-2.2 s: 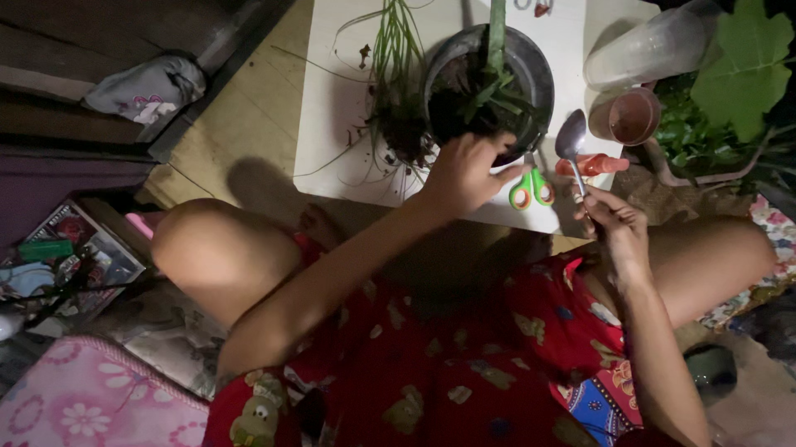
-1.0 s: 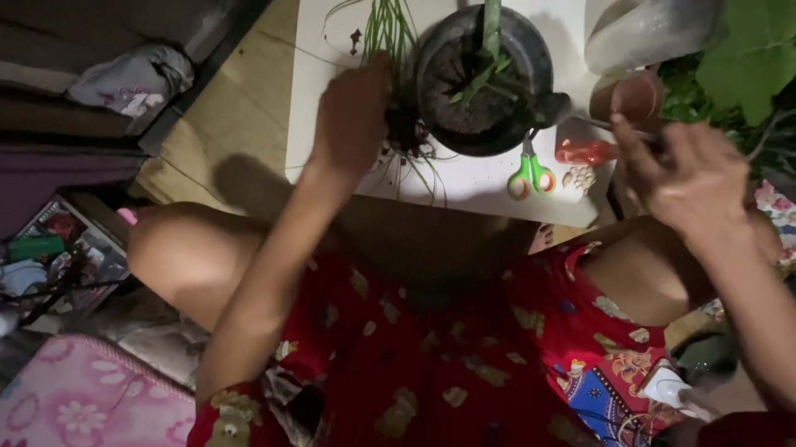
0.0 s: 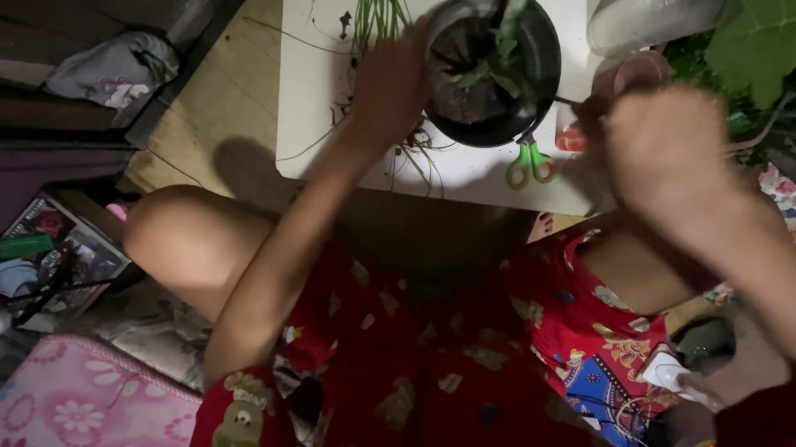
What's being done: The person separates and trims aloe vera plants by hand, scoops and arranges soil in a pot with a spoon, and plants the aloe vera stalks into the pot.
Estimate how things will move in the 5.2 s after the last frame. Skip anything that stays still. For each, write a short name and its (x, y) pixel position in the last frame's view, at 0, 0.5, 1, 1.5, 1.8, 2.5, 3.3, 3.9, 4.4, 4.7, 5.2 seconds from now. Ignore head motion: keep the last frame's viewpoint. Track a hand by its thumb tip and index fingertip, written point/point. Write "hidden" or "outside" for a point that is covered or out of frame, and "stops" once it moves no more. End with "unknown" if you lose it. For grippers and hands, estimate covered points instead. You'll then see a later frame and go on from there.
metal spoon: (553, 99) (555, 80) (545, 98) (544, 106) (546, 92) (547, 101) (553, 87) (548, 83) (542, 87) (532, 100) (506, 108)
left hand: (425, 68)/(425, 19) (412, 36)/(425, 10) (417, 27)/(429, 6) (424, 27)/(432, 3) (420, 30)/outside (419, 40)/outside (451, 90)/(414, 17) (465, 143)/(417, 58) (458, 135)/(411, 50) (456, 134)/(410, 53) (412, 101)/(404, 47)
right hand: (612, 123)/(633, 148) (636, 116)/(615, 81) (612, 137)/(604, 112) (608, 136)/(617, 123) (599, 115)/(622, 97) (643, 130)/(618, 97) (623, 127)/(610, 71) (677, 122)/(613, 120) (626, 127)/(620, 104) (612, 142)/(652, 110) (578, 102)/(572, 108)

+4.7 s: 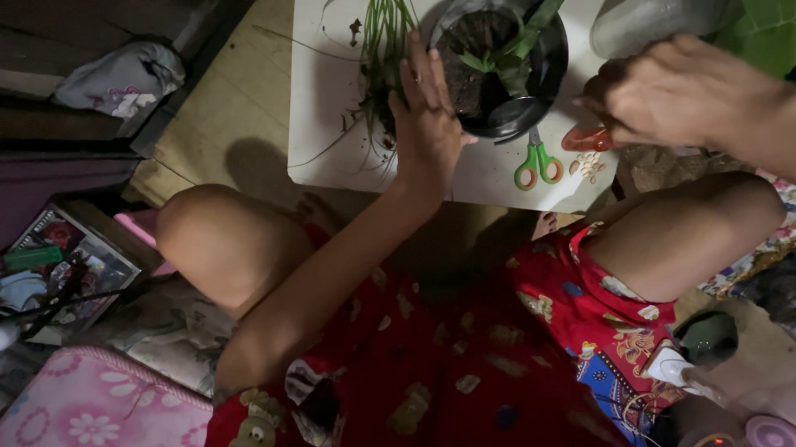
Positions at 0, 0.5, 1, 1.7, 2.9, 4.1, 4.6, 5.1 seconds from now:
metal spoon: (545, 101) (519, 109) (517, 112) (477, 151) (509, 121) (472, 107) (463, 101) (468, 106)
left hand: (469, 135)/(426, 54) (427, 103)/(421, 49) (446, 92)/(446, 69) (441, 111)/(430, 101) (414, 85)/(412, 72) (462, 142)/(411, 36) (458, 138)/(414, 40) (465, 136)/(412, 39)
right hand: (625, 142)/(665, 110) (592, 103)/(585, 108) (577, 121)/(578, 134) (526, 188)/(514, 199) (551, 197)/(551, 187) (515, 179)/(508, 141) (492, 148)/(496, 157) (497, 151)/(500, 143)

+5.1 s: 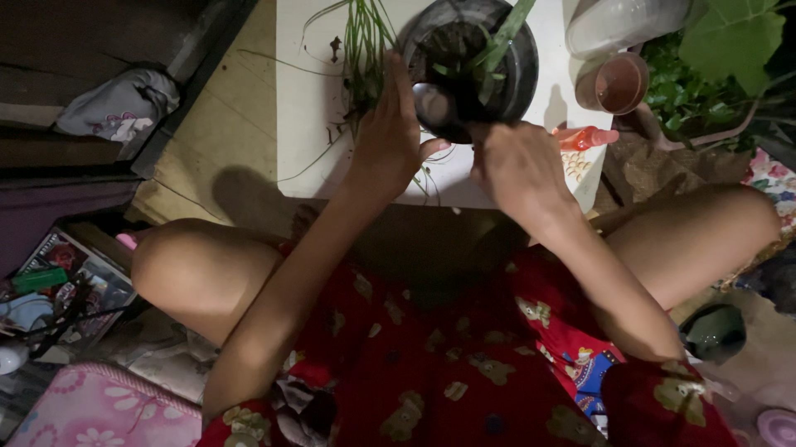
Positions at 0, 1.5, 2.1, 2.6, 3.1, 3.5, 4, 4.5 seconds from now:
metal spoon: (450, 117) (469, 115) (535, 103) (468, 111) (496, 99) (537, 86) (489, 113) (496, 113)
left hand: (451, 146)/(390, 55) (452, 137)/(392, 54) (453, 144)/(397, 60) (461, 142)/(393, 63) stops
right hand: (482, 160)/(485, 152) (511, 120)/(519, 135) (580, 112)/(611, 100) (519, 115)/(546, 127) (526, 93)/(566, 79) (568, 76)/(601, 72) (526, 107)/(543, 122) (558, 114)/(581, 121)

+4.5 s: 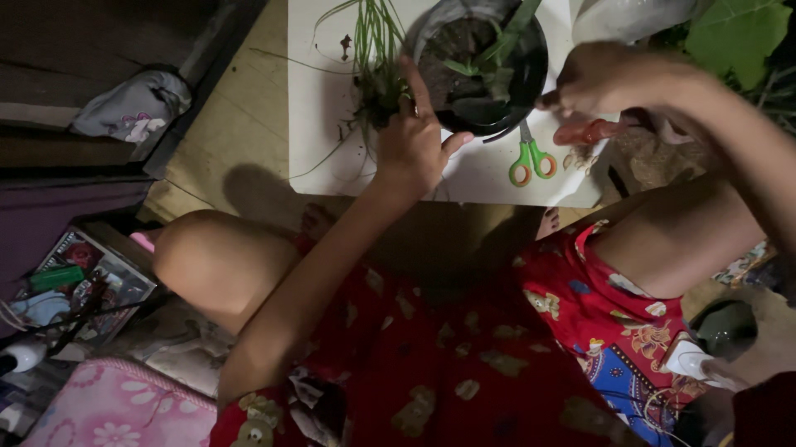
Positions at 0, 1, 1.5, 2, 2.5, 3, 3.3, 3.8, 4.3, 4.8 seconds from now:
metal spoon: (500, 107) (490, 100) (526, 22) (633, 74) (538, 181) (523, 192) (528, 185) (468, 154) (456, 80) (449, 103)
black pot with aloe vera: (480, 66) (479, 68) (485, 71) (484, 73) (480, 71) (490, 69) (490, 80) (487, 80) (488, 70) (484, 72)
left hand: (471, 136)/(397, 60) (473, 137)/(398, 61) (476, 145)/(405, 61) (468, 149)/(431, 40) (446, 118)/(412, 50) (443, 70)/(429, 82) (475, 147)/(457, 138) (412, 98)/(422, 96) (423, 110)/(420, 59) (425, 108)/(422, 60)
right hand: (562, 106)/(586, 112) (529, 104)/(554, 119) (577, 84)/(589, 78) (690, 125)/(729, 130) (542, 219)/(534, 243) (532, 232)/(517, 246) (535, 236)/(529, 232) (495, 222)/(492, 165) (458, 123)/(467, 137) (478, 140)/(493, 137)

